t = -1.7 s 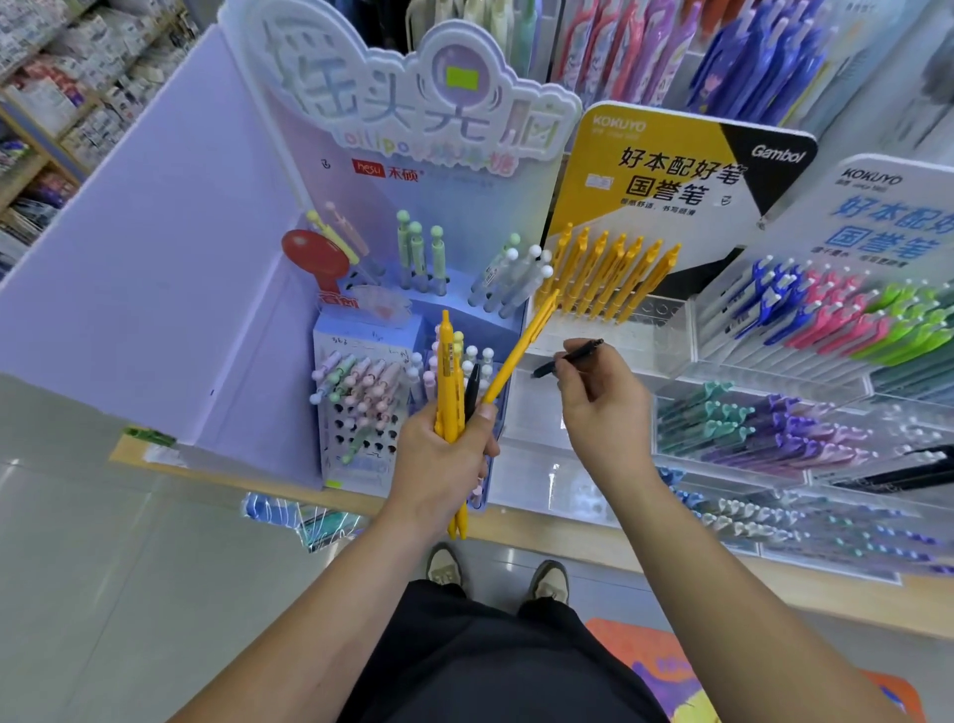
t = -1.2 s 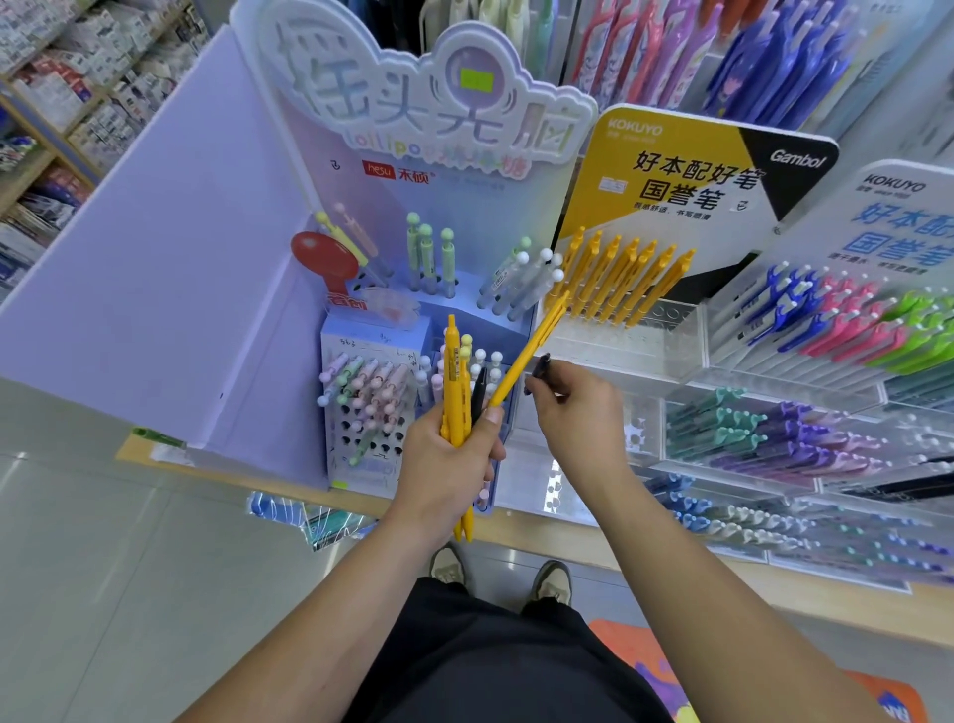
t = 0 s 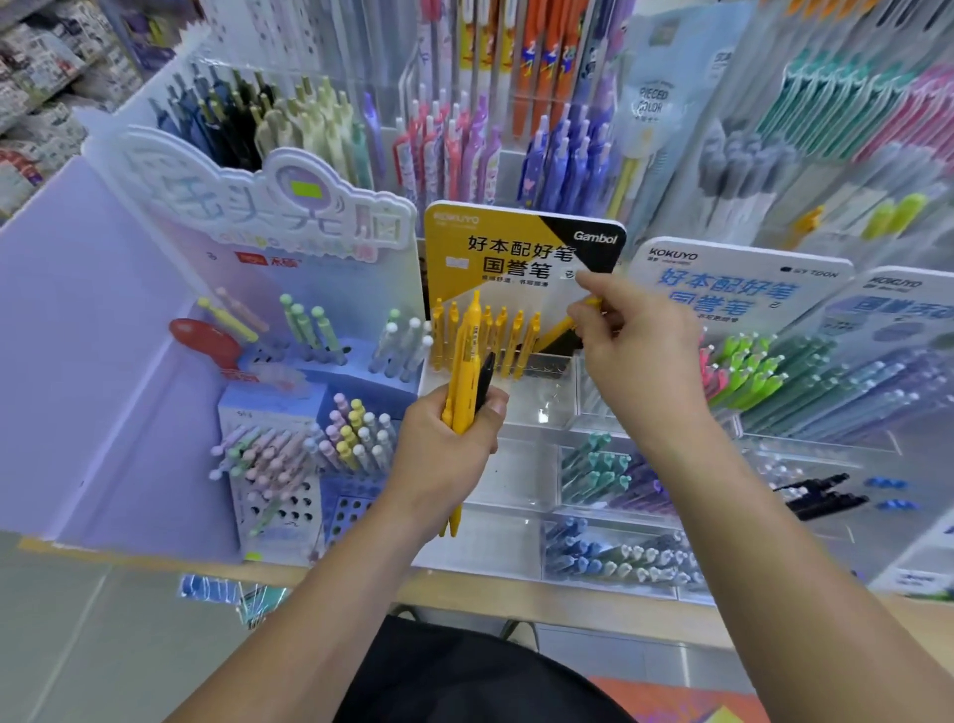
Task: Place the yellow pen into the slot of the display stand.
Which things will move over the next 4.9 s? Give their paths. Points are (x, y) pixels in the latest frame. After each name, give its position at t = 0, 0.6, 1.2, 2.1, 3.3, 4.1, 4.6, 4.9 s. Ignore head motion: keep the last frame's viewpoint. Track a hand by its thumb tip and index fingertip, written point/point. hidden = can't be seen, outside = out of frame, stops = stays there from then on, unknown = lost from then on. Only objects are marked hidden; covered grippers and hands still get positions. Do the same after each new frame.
black pen: (483, 383) (477, 377) (480, 374) (453, 441) (451, 428) (427, 422) hidden hidden
bunch of yellow pens: (464, 391) (459, 383) (449, 395) (420, 440) (402, 441) (459, 441) (459, 407) (468, 398)
yellow pen: (563, 326) (561, 327) (543, 349) stops
yellow pen: hidden hidden hidden hidden hidden (478, 432) (599, 331) (567, 333)
left hand: (495, 395)/(503, 403) (490, 388)/(498, 393) (492, 388)/(488, 387) (459, 425)/(467, 431) (428, 457)/(427, 460) (497, 443)/(495, 455) (483, 403)/(484, 422) (491, 395)/(495, 415)
right hand: (582, 304)/(580, 268) (565, 302)/(583, 279) (548, 327)/(558, 325) (458, 480)/(457, 467) (451, 429)/(448, 410) (486, 408)/(477, 416) (626, 302)/(630, 301) (579, 313)/(580, 296)

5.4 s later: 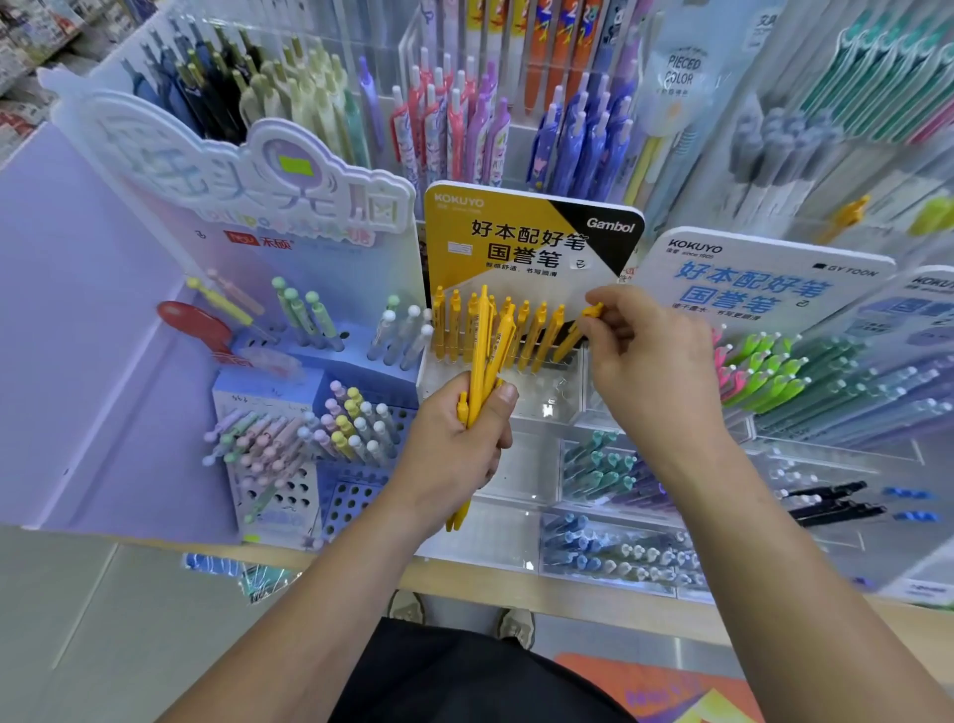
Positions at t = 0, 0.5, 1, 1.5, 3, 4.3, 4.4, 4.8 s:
bunch of yellow pens: (480, 388) (486, 384) (498, 386) (522, 384) (478, 366) (369, 332) (366, 339) (386, 366)
yellow pen: (575, 334) (561, 347) (564, 344) hidden (560, 335) (560, 335) hidden hidden
yellow pen: hidden hidden hidden (556, 361) (578, 348) (588, 328) stops
yellow pen: hidden hidden hidden hidden (481, 469) (472, 383) (474, 359) (450, 316)
left hand: (506, 387)/(508, 408) (516, 384)/(517, 401) (529, 388)/(529, 406) (559, 384)/(569, 392) (500, 359)/(513, 379) (381, 347)/(409, 369) (367, 355)/(398, 380) (385, 389)/(405, 402)
right hand: (591, 315)/(590, 296) (564, 316)/(568, 319) (590, 316)/(568, 312) (584, 308)/(577, 323) (601, 307)/(587, 310) (469, 362)/(461, 335) (472, 329)/(463, 316) (455, 298)/(453, 284)

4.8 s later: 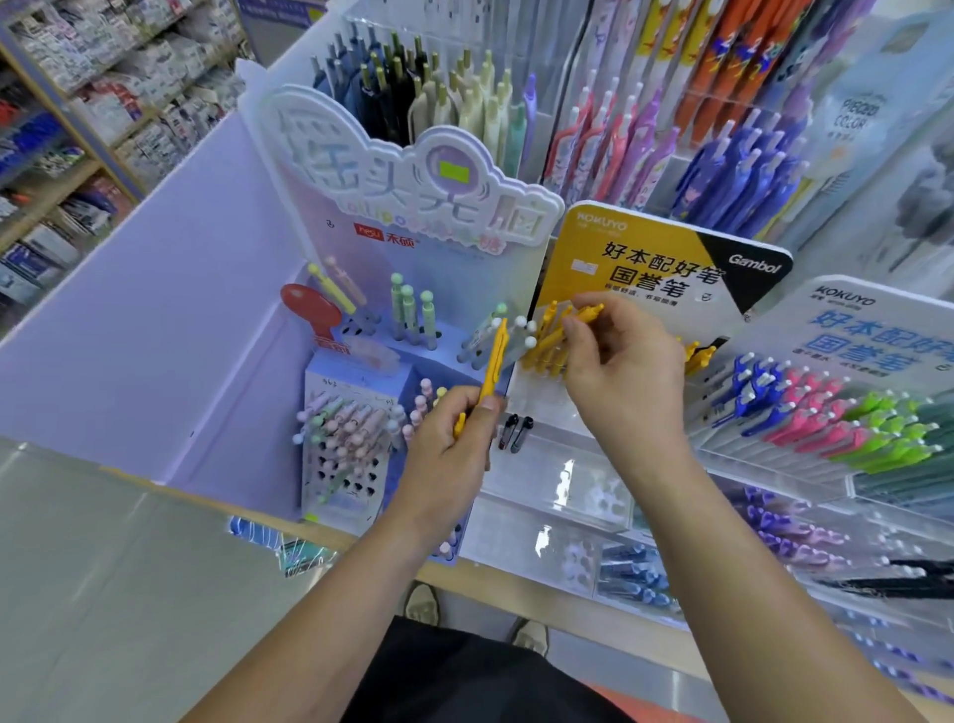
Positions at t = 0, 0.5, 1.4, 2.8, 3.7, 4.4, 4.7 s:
bunch of yellow pens: (490, 373) (493, 377) (496, 378) (516, 378) (532, 343) (546, 349) (549, 348)
yellow pen: (563, 332) (538, 349) (535, 356) (544, 348) stops
left hand: (488, 395)/(504, 411) (507, 408)/(517, 397) (510, 404)/(517, 391) (519, 347)/(526, 317) (547, 310)/(536, 295) (560, 317)/(545, 308) (578, 317)/(558, 300)
right hand: (574, 316)/(571, 301) (549, 336)/(544, 314) (547, 323)/(544, 325) (583, 339)/(573, 330) stops

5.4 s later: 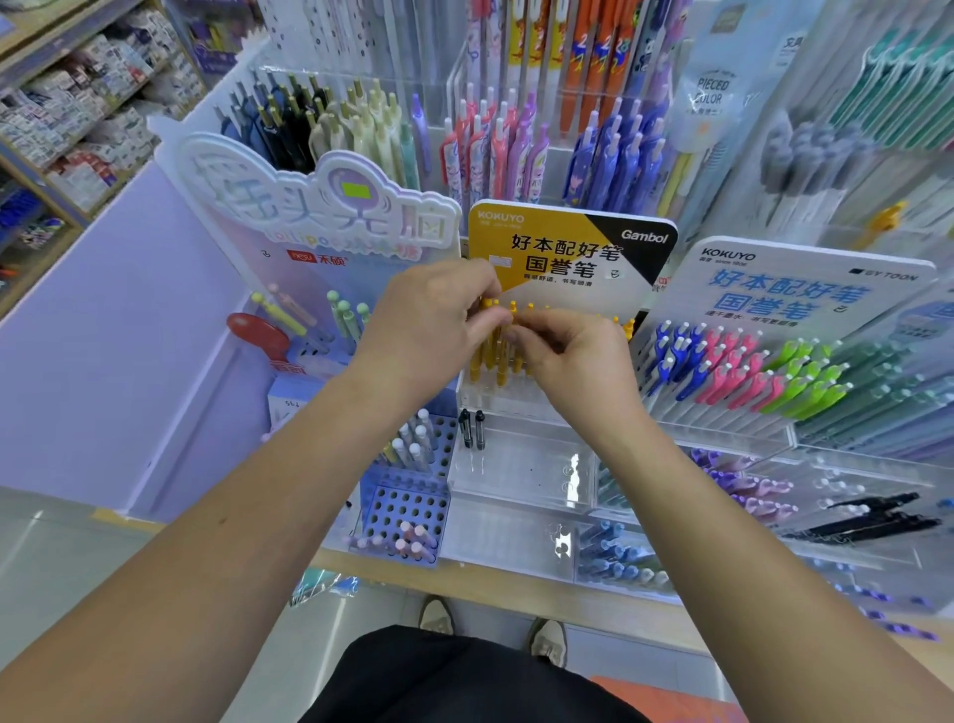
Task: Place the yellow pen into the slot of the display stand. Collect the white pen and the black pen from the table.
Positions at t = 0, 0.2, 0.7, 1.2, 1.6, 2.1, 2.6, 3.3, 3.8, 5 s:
left hand: (507, 311)/(487, 303) (513, 326)/(491, 317) (509, 328)/(491, 324) (497, 335)/(490, 301) (540, 519)/(528, 474) outside/(660, 681) outside outside outside outside
right hand: (514, 328)/(506, 324) (534, 332)/(525, 345) (533, 348)/(525, 345) (561, 375)/(553, 371) (619, 529)/(612, 502) outside outside outside outside outside

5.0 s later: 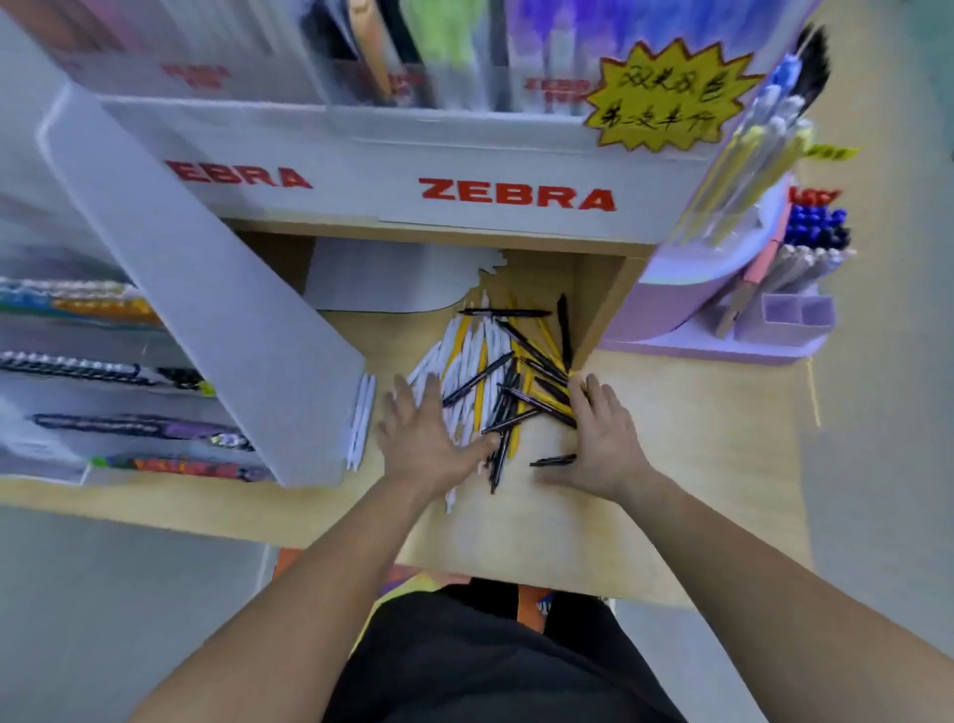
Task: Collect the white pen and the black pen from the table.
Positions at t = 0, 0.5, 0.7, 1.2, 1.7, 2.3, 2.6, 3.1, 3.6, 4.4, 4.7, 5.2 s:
bunch of mostly white pens: (465, 380) (455, 389) (467, 386) (466, 387) (470, 401) (463, 395) (462, 397) (471, 403) (475, 396) (504, 393) (480, 393) (509, 397)
bunch of black and yellow pens: (534, 380) (530, 393) (527, 397) (523, 397) (522, 400) (523, 409) (523, 409) (523, 402) (523, 398) (547, 394) (570, 397) (541, 398)
black pen: (504, 312) (504, 312) (504, 312) (504, 312) (504, 312) (516, 259) (522, 265) (561, 389) hidden hidden hidden hidden
left hand: (494, 432)/(429, 373) (463, 452)/(407, 400) (481, 439)/(431, 402) (495, 458)/(455, 446) (411, 383)/(403, 378) (467, 420)/(430, 389) (463, 420)/(434, 391) (447, 388)/(422, 386) (470, 391)/(448, 407) (517, 388)/(509, 385) (488, 391)/(479, 376) (530, 383)/(528, 367)
right hand: (533, 468)/(576, 378) (545, 435)/(577, 406) (520, 431)/(547, 420) (489, 413)/(563, 390) (515, 401)/(567, 382) (487, 313)/(527, 278) (503, 298)/(523, 289) (540, 427)/(548, 429) (490, 395)/(558, 380) (533, 386)/(542, 381) (557, 389)/(566, 382) (512, 356)/(526, 359)

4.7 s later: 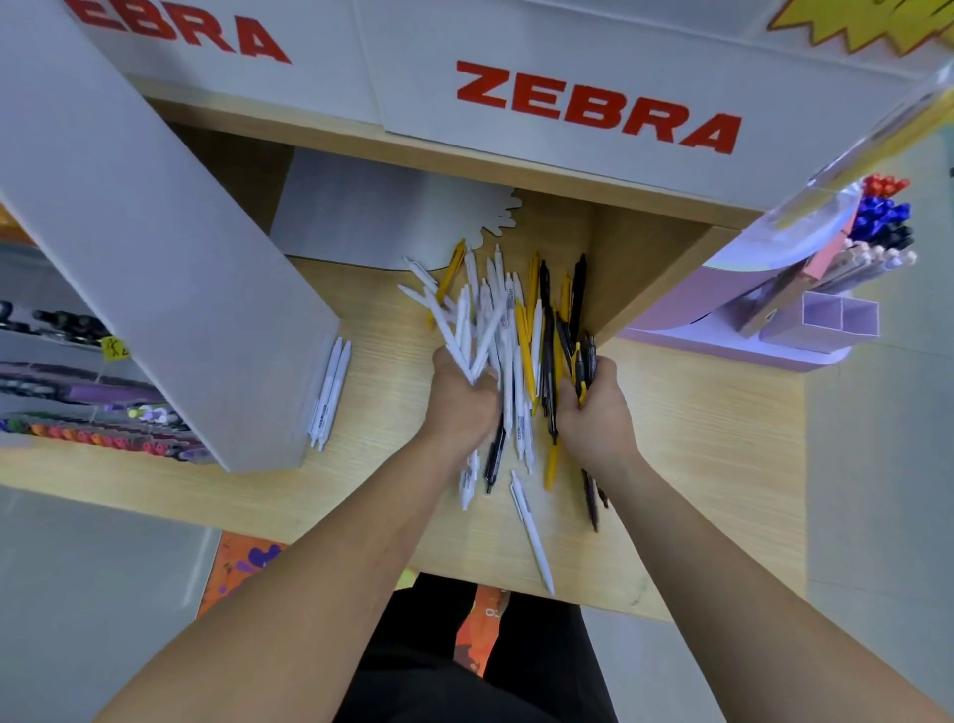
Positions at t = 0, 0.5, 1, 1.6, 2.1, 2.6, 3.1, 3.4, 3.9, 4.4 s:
bunch of mostly white pens: (474, 373) (511, 382) (500, 367) (484, 361) (482, 371) (482, 397) (479, 397) (476, 391) (483, 412) (360, 573)
bunch of black and yellow pens: (578, 388) (548, 387) (531, 374) (514, 396) (534, 401) (537, 399) (521, 400) (525, 395) (544, 407) (466, 535)
left hand: (486, 373)/(476, 353) (539, 369)/(538, 350) (522, 346)/(516, 328) (499, 329)/(493, 320) (491, 349)/(493, 346) (485, 410)/(475, 392) (500, 367)/(481, 375) (499, 365)/(492, 364) (517, 390)/(507, 396) (390, 544)/(378, 569)
right hand: (565, 378)/(576, 370) (522, 336)/(533, 339) (527, 325)/(506, 325) (511, 354)/(517, 330) (503, 406)/(505, 346) (517, 415)/(533, 341) (502, 420)/(513, 347) (512, 414)/(519, 330) (536, 432)/(545, 344) (449, 573)/(430, 469)

